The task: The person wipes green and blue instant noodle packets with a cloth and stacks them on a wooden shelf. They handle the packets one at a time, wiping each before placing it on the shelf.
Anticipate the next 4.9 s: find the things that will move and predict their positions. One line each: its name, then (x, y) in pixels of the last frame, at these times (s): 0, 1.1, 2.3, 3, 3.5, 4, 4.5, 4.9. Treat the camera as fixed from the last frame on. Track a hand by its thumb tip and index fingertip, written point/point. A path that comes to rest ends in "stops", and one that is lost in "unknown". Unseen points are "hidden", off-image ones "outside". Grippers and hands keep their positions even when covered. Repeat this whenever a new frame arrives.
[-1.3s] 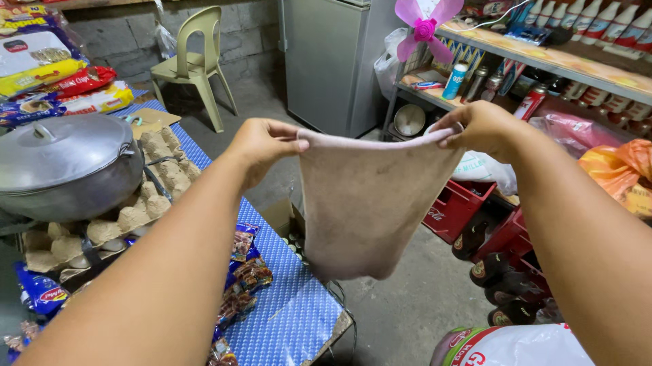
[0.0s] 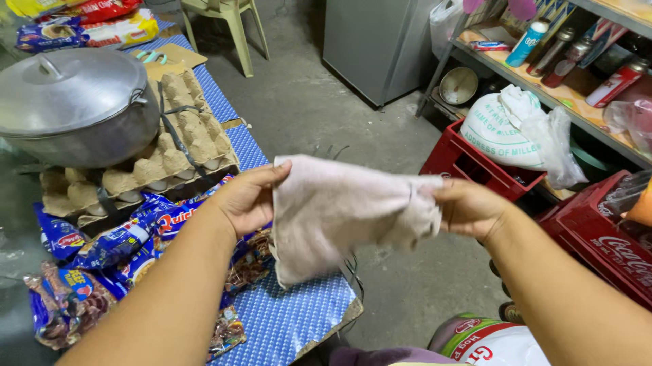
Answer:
pale pink cloth: (341, 211) (316, 204) (313, 318) (308, 306) (261, 301) (107, 268) (213, 314) (222, 308)
blue Quickchow noodle packet: (224, 323) (224, 323) (224, 323) (224, 323) (198, 317) (184, 331) (163, 353) (176, 326)
left hand: (297, 176)/(310, 176) (217, 167)/(222, 170) (213, 220)/(216, 233) (190, 340)/(181, 354) (178, 322)/(183, 325) (124, 336)/(125, 312) (157, 327)/(168, 325) (173, 328)/(182, 293)
right hand: (423, 191)/(404, 195) (393, 153)/(385, 145) (308, 270)/(269, 279) (344, 240)/(292, 258) (270, 267)/(239, 271) (92, 290)/(109, 263) (175, 239)/(179, 259) (203, 240)/(195, 251)

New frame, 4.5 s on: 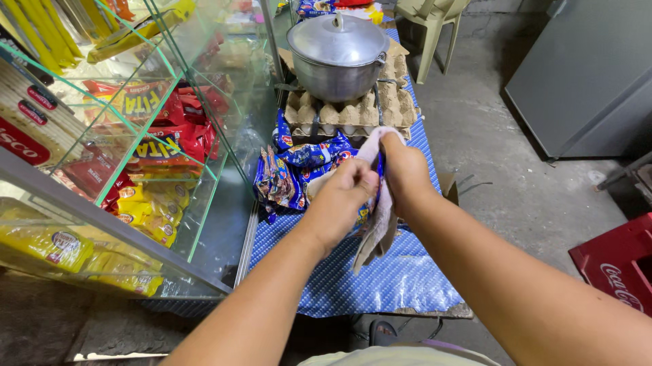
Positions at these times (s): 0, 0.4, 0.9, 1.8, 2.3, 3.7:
pale pink cloth: (381, 203) (391, 202) (385, 182) (389, 225) (404, 244) (400, 213)
blue Quickchow noodle packet: (369, 198) (368, 191) (375, 205) (360, 178) (370, 201) (316, 193)
left hand: (378, 178)/(377, 184) (372, 190)/(378, 174) (380, 199)/(398, 180) (339, 162)/(354, 149) (370, 197)/(366, 191) (323, 184)/(317, 172)
right hand: (389, 137)/(377, 154) (407, 146)/(392, 154) (386, 127)/(377, 141) (387, 156)/(365, 158) (411, 166)/(393, 173) (424, 180)/(412, 187)

